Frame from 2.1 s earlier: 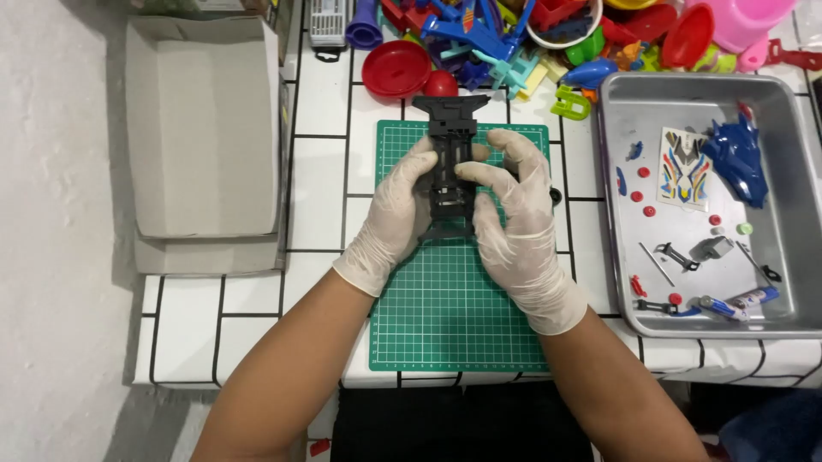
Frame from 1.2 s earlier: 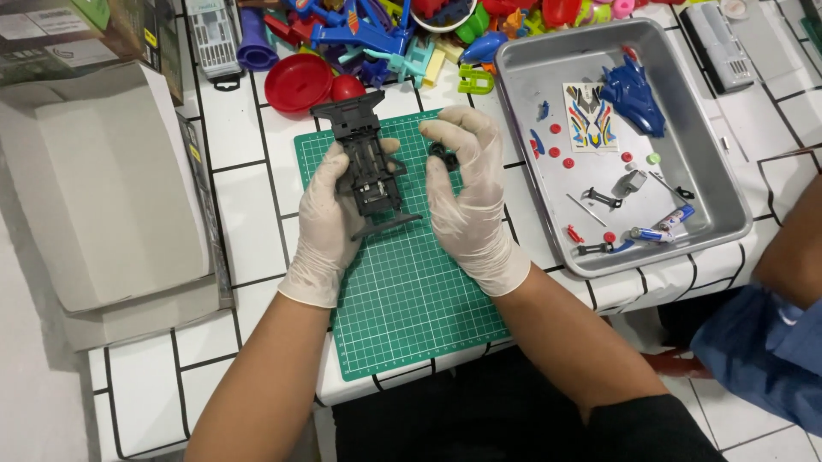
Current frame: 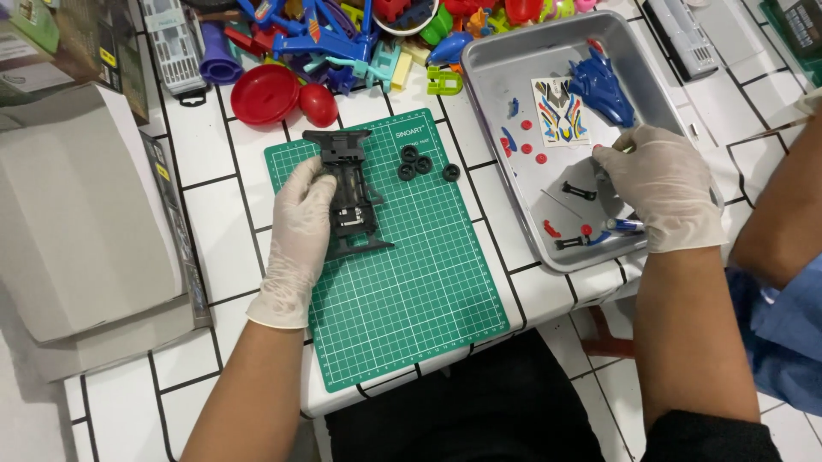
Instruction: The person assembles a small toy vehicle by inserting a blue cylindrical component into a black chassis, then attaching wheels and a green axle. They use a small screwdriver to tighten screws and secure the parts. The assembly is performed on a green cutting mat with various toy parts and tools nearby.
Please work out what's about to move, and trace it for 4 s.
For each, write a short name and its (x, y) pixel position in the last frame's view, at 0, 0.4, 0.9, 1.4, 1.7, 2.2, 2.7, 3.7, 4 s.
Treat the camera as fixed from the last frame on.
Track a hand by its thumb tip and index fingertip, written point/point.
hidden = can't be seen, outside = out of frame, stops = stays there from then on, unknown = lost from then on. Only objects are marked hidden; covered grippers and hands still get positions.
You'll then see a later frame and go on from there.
black toy car chassis: (347, 193) (334, 195) (320, 200) (319, 201) (317, 199) (306, 187) stops
small silver motor with blue cap: hidden hidden hidden hidden (401, 186) (402, 178) (382, 188) (395, 199) (397, 207)
left hand: (330, 177)/(334, 154) (317, 181)/(308, 158) (299, 181)/(290, 163) (306, 187)/(288, 168) (328, 175)/(315, 150) (403, 194)/(400, 141) (392, 200)/(383, 162) (398, 211)/(385, 166) (398, 220)/(395, 175)
right hand: (596, 148)/(615, 155) (612, 157)/(607, 161) (445, 234)/(438, 228) (402, 230)/(395, 212) (387, 193)/(381, 167) (399, 177)/(401, 155) (412, 179)/(403, 169) (401, 197)/(403, 194) (396, 202)/(404, 207)

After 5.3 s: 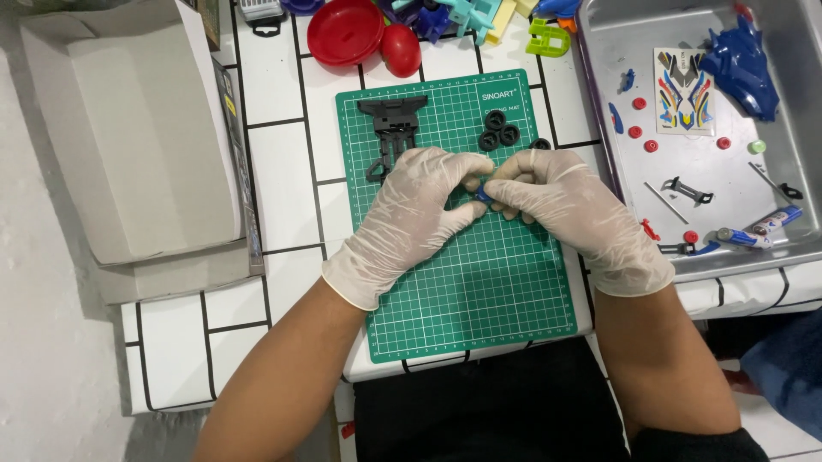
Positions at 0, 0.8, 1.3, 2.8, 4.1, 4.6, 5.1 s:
black toy car chassis: (394, 141) (394, 141) (394, 141) (394, 141) (394, 141) (394, 141) (395, 161)
small silver motor with blue cap: (484, 194) (482, 199) (479, 200) (462, 145) (472, 159) (487, 151) (424, 163)
left hand: (485, 210)/(495, 170) (482, 210)/(470, 197) (481, 209)/(470, 199) (463, 151)/(476, 149) (497, 182)/(479, 154) (500, 187)/(487, 150) (372, 138)/(352, 153)
right hand: (482, 189)/(484, 191) (480, 196)/(486, 197) (480, 197)/(488, 198) (471, 191)/(505, 148) (467, 173)/(497, 153) (484, 167)/(507, 138) (425, 183)/(423, 148)

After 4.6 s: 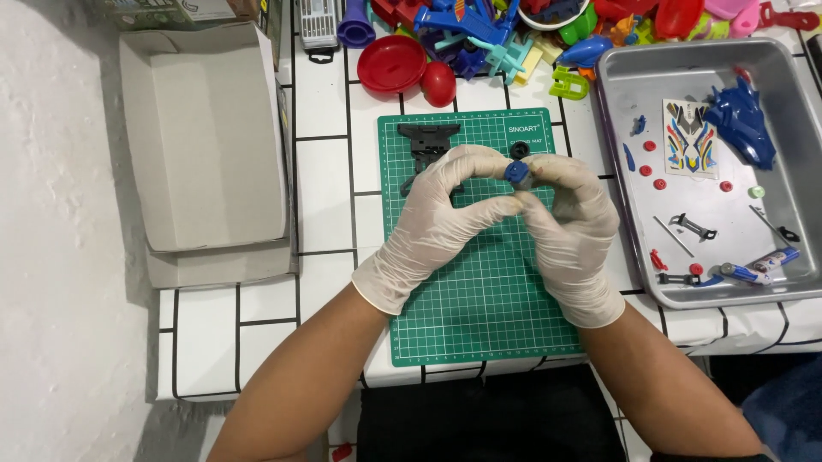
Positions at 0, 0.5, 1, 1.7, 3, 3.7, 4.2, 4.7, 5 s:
black toy car chassis: (428, 154) (427, 179) stops
small silver motor with blue cap: (518, 173) (460, 181) (429, 197) (423, 197) (428, 198) (425, 198) stops
left hand: (529, 204)/(519, 172) (410, 157)/(389, 169) (409, 180)/(397, 181) (407, 184)/(400, 184) (416, 189)/(404, 187) (418, 186)/(403, 185) (420, 186)/(403, 191) (428, 192)/(397, 197) (426, 189)/(398, 195)
right hand: (512, 188)/(535, 164) (459, 198)/(460, 167) (440, 205)/(426, 186) (433, 202)/(418, 186) (439, 201)/(425, 184) (435, 203)/(421, 184) stops

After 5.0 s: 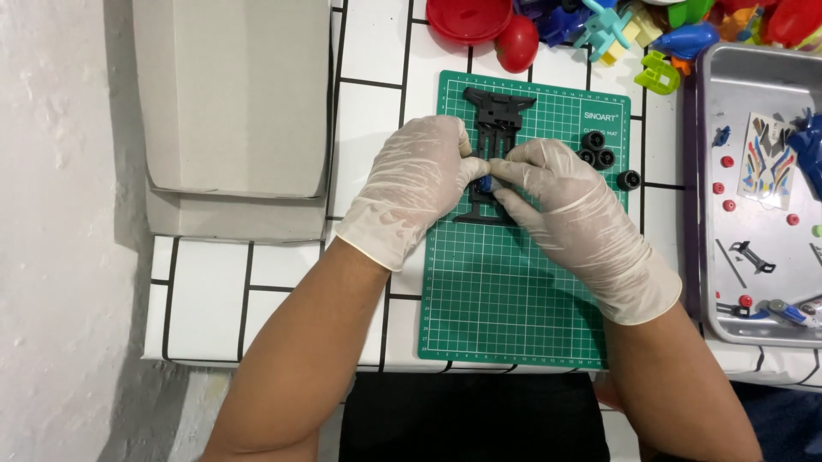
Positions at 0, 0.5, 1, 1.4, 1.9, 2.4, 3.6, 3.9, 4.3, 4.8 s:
black toy car chassis: (495, 151) (495, 153) (493, 152) (495, 155) (493, 155) (519, 149) (586, 87) (582, 89) (585, 117) (594, 146)
small silver motor with blue cap: (488, 185) (487, 183) (484, 185) (485, 184) (484, 186) (507, 182) (572, 138) (568, 142) (567, 159) (573, 186)
left hand: (486, 168)/(456, 170) (466, 170)/(457, 162) (466, 170)/(453, 169) (466, 171)/(451, 170) (468, 171)/(451, 171) (487, 165)/(486, 154) (569, 141)/(563, 113) (562, 143)/(560, 116) (562, 157)/(560, 139) (571, 186)/(565, 168)
right hand: (496, 188)/(488, 163) (498, 189)/(493, 166) (489, 189)/(491, 180) (493, 193)/(491, 173) (492, 191)/(492, 185) (570, 143)/(575, 145) (561, 165)/(613, 112) (551, 166)/(587, 119) (626, 141)/(691, 82) (612, 137)/(663, 76)

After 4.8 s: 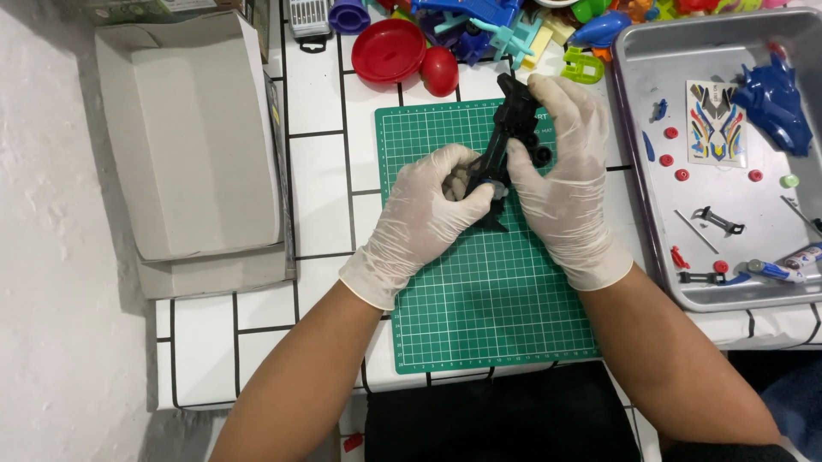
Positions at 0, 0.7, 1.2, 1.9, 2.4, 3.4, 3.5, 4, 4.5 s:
black toy car chassis: (501, 151) (505, 156) (495, 165) (477, 167) stops
small silver motor with blue cap: (495, 190) (498, 195) (482, 198) (466, 191) (466, 189) (472, 197) stops
left hand: (491, 191)/(485, 175) (495, 194)/(485, 189) (477, 157)/(483, 175) (459, 143)/(498, 138) (461, 144)/(493, 145) (479, 155)/(500, 144) (480, 155)/(501, 143) (480, 155)/(501, 144) (475, 147)/(504, 141)
right hand: (518, 139)/(535, 81) (532, 143)/(534, 86) (522, 150)/(539, 90) (503, 153)/(513, 98) (501, 157)/(508, 98) (493, 147)/(512, 99) (493, 145)/(512, 100) (497, 144)/(513, 101) (504, 139)/(518, 94)

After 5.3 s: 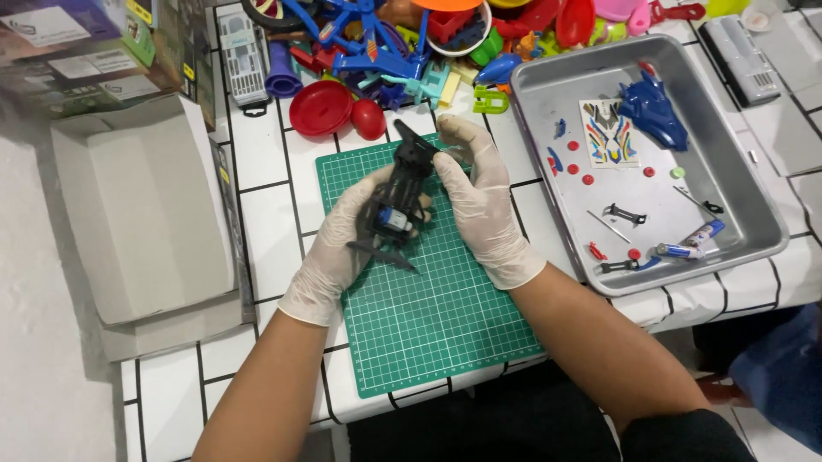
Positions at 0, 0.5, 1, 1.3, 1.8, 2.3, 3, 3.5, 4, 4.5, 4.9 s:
black toy car chassis: (402, 196) (388, 163) (405, 192) (399, 197) (404, 205) (402, 197) (390, 206) (386, 208) (381, 215) stops
small silver motor with blue cap: (394, 219) (378, 185) (390, 209) (387, 218) (402, 222) (407, 217) hidden hidden hidden hidden hidden
thin metal axle rod: (609, 226) (609, 226) (609, 226) (609, 226) (609, 226) (609, 226) (598, 220) (561, 177) (497, 133) (428, 180) (414, 188)
black toy wheel: hidden hidden hidden (451, 186) (451, 186) (451, 186) (451, 186) (451, 186) (424, 178) (388, 167) (380, 173)
left hand: (376, 180)/(408, 165) (344, 159)/(367, 138) (386, 195)/(381, 164) (388, 205)/(371, 165) (401, 216)/(382, 169) (405, 213)/(382, 164) (393, 216)/(372, 179) (401, 204)/(368, 172) (448, 188)/(446, 180) (403, 177)/(392, 144) (378, 173)/(386, 153)
right hand: (432, 152)/(443, 117) (447, 159)/(438, 152) (462, 159)/(461, 182) (548, 168)/(546, 151) (629, 222)/(622, 230) (626, 223)/(625, 211) (615, 224)/(618, 236) (568, 190)/(550, 153) (486, 149)/(485, 127) (426, 185)/(418, 162) (424, 197)/(414, 188)

